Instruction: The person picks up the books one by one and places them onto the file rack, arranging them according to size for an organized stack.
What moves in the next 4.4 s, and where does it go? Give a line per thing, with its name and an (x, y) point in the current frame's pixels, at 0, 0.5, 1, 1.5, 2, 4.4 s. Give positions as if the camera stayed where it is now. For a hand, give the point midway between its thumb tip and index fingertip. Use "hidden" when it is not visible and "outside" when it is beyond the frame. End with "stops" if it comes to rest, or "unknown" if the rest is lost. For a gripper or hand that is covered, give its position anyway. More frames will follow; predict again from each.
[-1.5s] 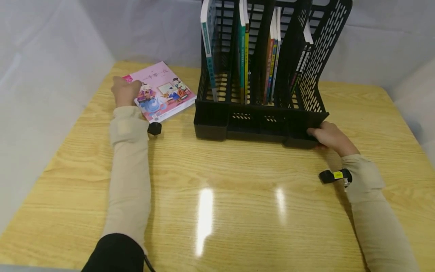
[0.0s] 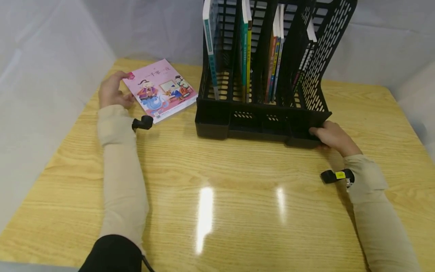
pink illustrated book: (160, 90) (160, 90) (159, 88) (159, 88) (156, 79) hidden
left hand: (122, 76) (128, 81) (132, 85) (137, 86) (133, 76) unknown

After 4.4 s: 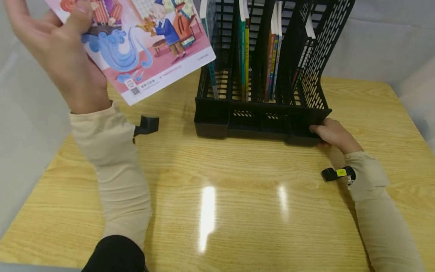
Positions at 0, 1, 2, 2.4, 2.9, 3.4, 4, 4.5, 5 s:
pink illustrated book: hidden (180, 20) (204, 30) (214, 19) (215, 6) (216, 11) (215, 34) (216, 39) (214, 47)

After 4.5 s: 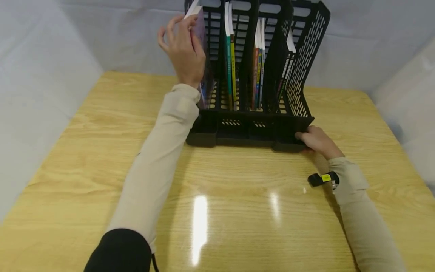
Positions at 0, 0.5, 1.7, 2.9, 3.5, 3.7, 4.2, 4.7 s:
left hand: (188, 28) (188, 49) (199, 52) (195, 73) (191, 94) (196, 109) stops

